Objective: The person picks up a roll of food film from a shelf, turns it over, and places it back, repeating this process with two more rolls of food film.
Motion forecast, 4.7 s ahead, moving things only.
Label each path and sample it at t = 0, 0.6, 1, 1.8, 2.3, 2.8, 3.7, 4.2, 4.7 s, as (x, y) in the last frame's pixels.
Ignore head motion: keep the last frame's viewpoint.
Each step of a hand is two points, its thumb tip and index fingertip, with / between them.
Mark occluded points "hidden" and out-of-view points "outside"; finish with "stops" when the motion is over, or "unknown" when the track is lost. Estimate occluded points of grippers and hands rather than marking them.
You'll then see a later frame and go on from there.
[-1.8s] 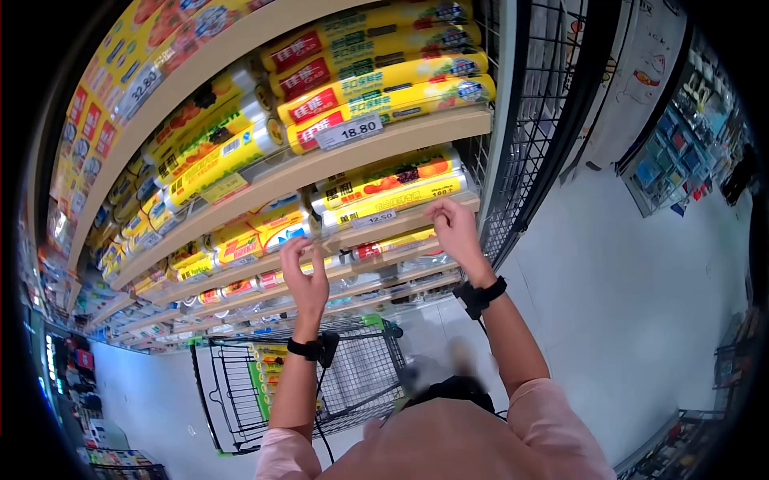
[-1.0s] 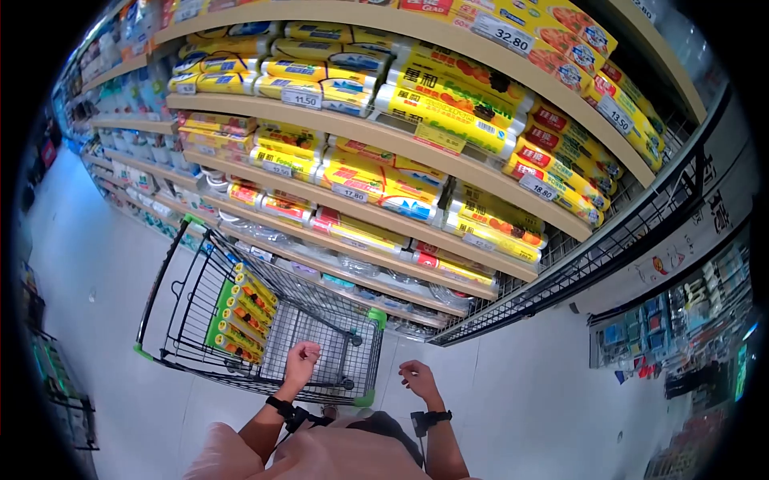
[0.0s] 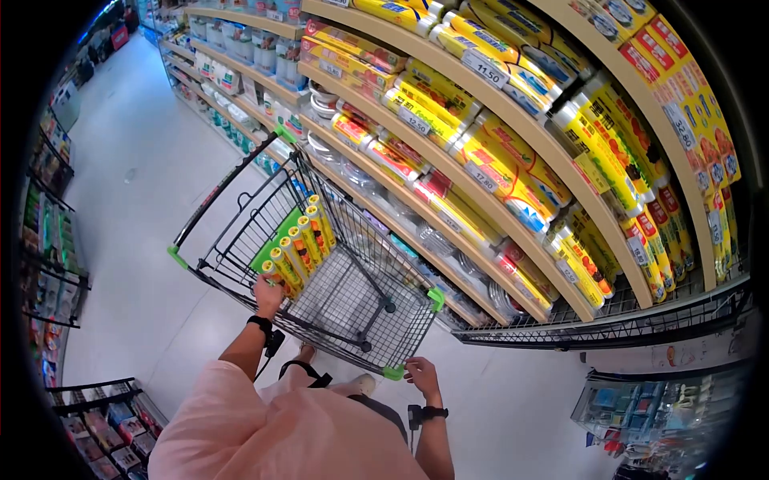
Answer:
yellow food film roll: (279, 278) (278, 285) (306, 287) (480, 326) (549, 325) (585, 341) (579, 333) (565, 330) (557, 330)
left hand: (278, 286)/(270, 279) (278, 280)/(265, 268) (304, 283)/(297, 265) (460, 311)/(457, 298) (536, 305)/(530, 289) (580, 332)/(580, 305) (562, 305)/(563, 293) (531, 288)/(529, 288) (515, 300)/(512, 298)
right hand: (408, 364)/(407, 361) (384, 340)/(382, 336) (390, 336)/(390, 332) (530, 350)/(520, 341) (584, 366)/(587, 351) (608, 384)/(611, 367) (605, 381)/(612, 366) (596, 384)/(614, 366) (595, 380)/(613, 362)

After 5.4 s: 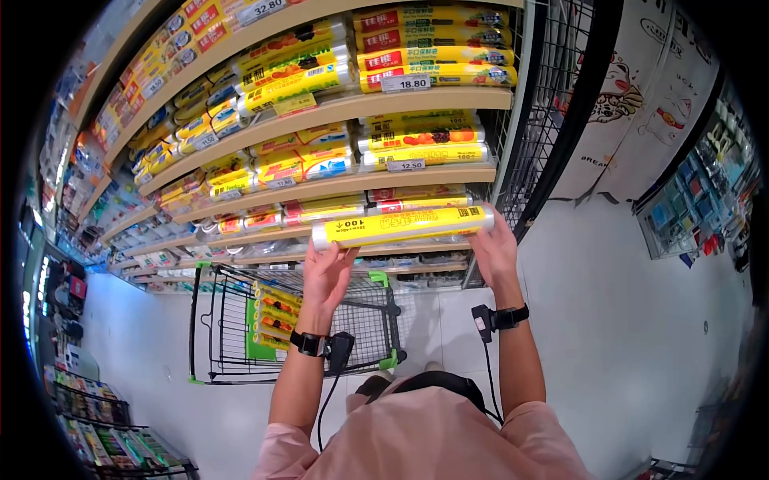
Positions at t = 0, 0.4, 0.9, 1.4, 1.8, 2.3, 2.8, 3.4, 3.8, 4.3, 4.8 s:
yellow food film roll: (402, 224) (382, 235) (407, 195) (423, 141) (429, 127) (422, 130) (421, 131) (417, 123) stops
left hand: (334, 243)/(330, 221) (310, 246)/(309, 230) (333, 204)/(327, 192) (363, 153)/(348, 144) (364, 138)/(353, 129) (368, 126)/(364, 119) (372, 125)/(366, 120) (352, 153)/(347, 143) (304, 277)/(304, 275) (291, 359)/(290, 355) (282, 370)/(286, 371)
right hand: (478, 227)/(482, 205) (459, 233)/(463, 211) (478, 199)/(486, 184) (479, 147)/(487, 135) (472, 134)/(481, 127) (463, 126)/(473, 139) (458, 125)/(470, 138) (468, 146)/(482, 131) (422, 263)/(427, 254) (383, 339)/(387, 335) (391, 340)/(394, 337)

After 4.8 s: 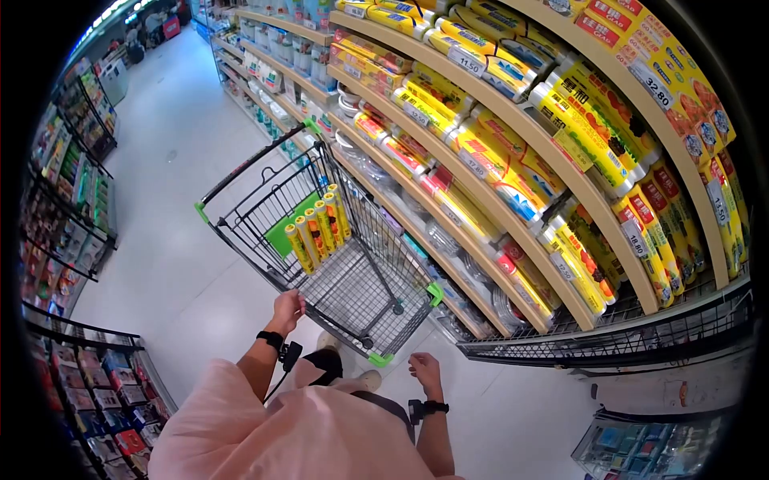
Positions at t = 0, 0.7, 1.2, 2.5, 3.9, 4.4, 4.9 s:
yellow food film roll: (299, 250) (299, 250) (299, 248) (453, 294) (551, 334) stops
left hand: (297, 290)/(299, 294) (294, 235)/(289, 232) (298, 238)/(286, 237) (398, 241)/(405, 249) (541, 336)/(547, 311) (531, 283)/(535, 281) (522, 275)/(532, 280)
right hand: (410, 357)/(411, 355) (381, 327)/(383, 325) (375, 324)/(378, 323) (521, 331)/(511, 320) (524, 393)/(551, 367) (562, 391)/(571, 376) (583, 389)/(580, 375)

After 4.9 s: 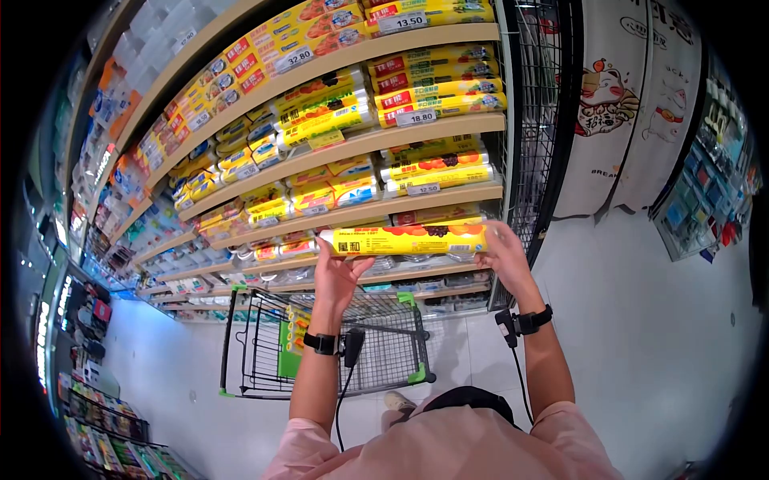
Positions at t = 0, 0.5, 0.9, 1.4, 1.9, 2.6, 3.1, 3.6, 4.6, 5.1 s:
yellow food film roll: (406, 240) (405, 237) (409, 235) (418, 246) (417, 245) (421, 241) (408, 247) (419, 215) (433, 162) (436, 160)
left hand: (319, 238)/(349, 229) (310, 248)/(336, 229) (324, 249)/(339, 229) (330, 252)/(361, 231) (329, 252)/(341, 234) (344, 252)/(349, 242) (334, 250)/(342, 242) (355, 221)/(354, 211) (381, 169)/(376, 164) (380, 165)/(370, 160)
right hand: (487, 230)/(480, 226) (486, 235)/(483, 216) (487, 236)/(486, 215) (485, 242)/(480, 229) (488, 242)/(483, 233) (486, 241)/(490, 219) (468, 244)/(472, 229) (473, 213)/(480, 199) (483, 161)/(490, 149) (479, 163)/(491, 149)

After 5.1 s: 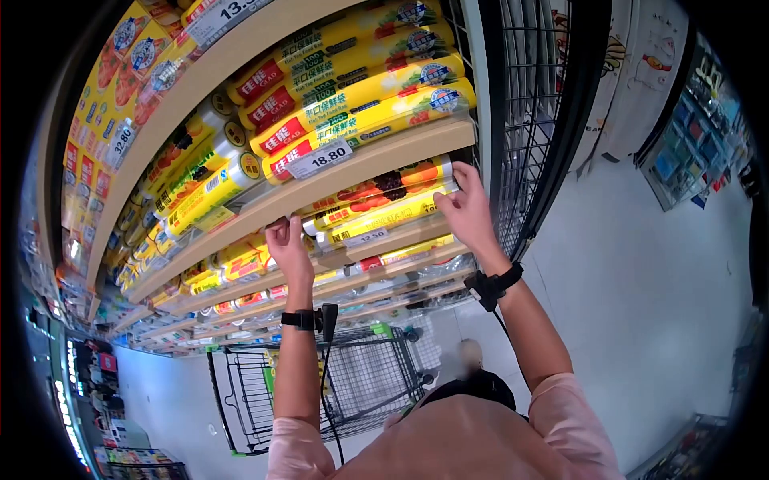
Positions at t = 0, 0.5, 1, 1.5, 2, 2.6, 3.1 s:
left hand: (299, 222)/(284, 218) (306, 217)/(296, 203) (307, 224)/(290, 210) (310, 350)/(306, 346) (312, 417)/(313, 416) (323, 430)/(319, 428) (290, 409)/(291, 408)
right hand: (438, 195)/(454, 165) (437, 196)/(451, 167) (437, 199)/(444, 169) (415, 302)/(415, 291) (396, 394)/(398, 387) (410, 405)/(410, 398) (397, 405)/(400, 399)

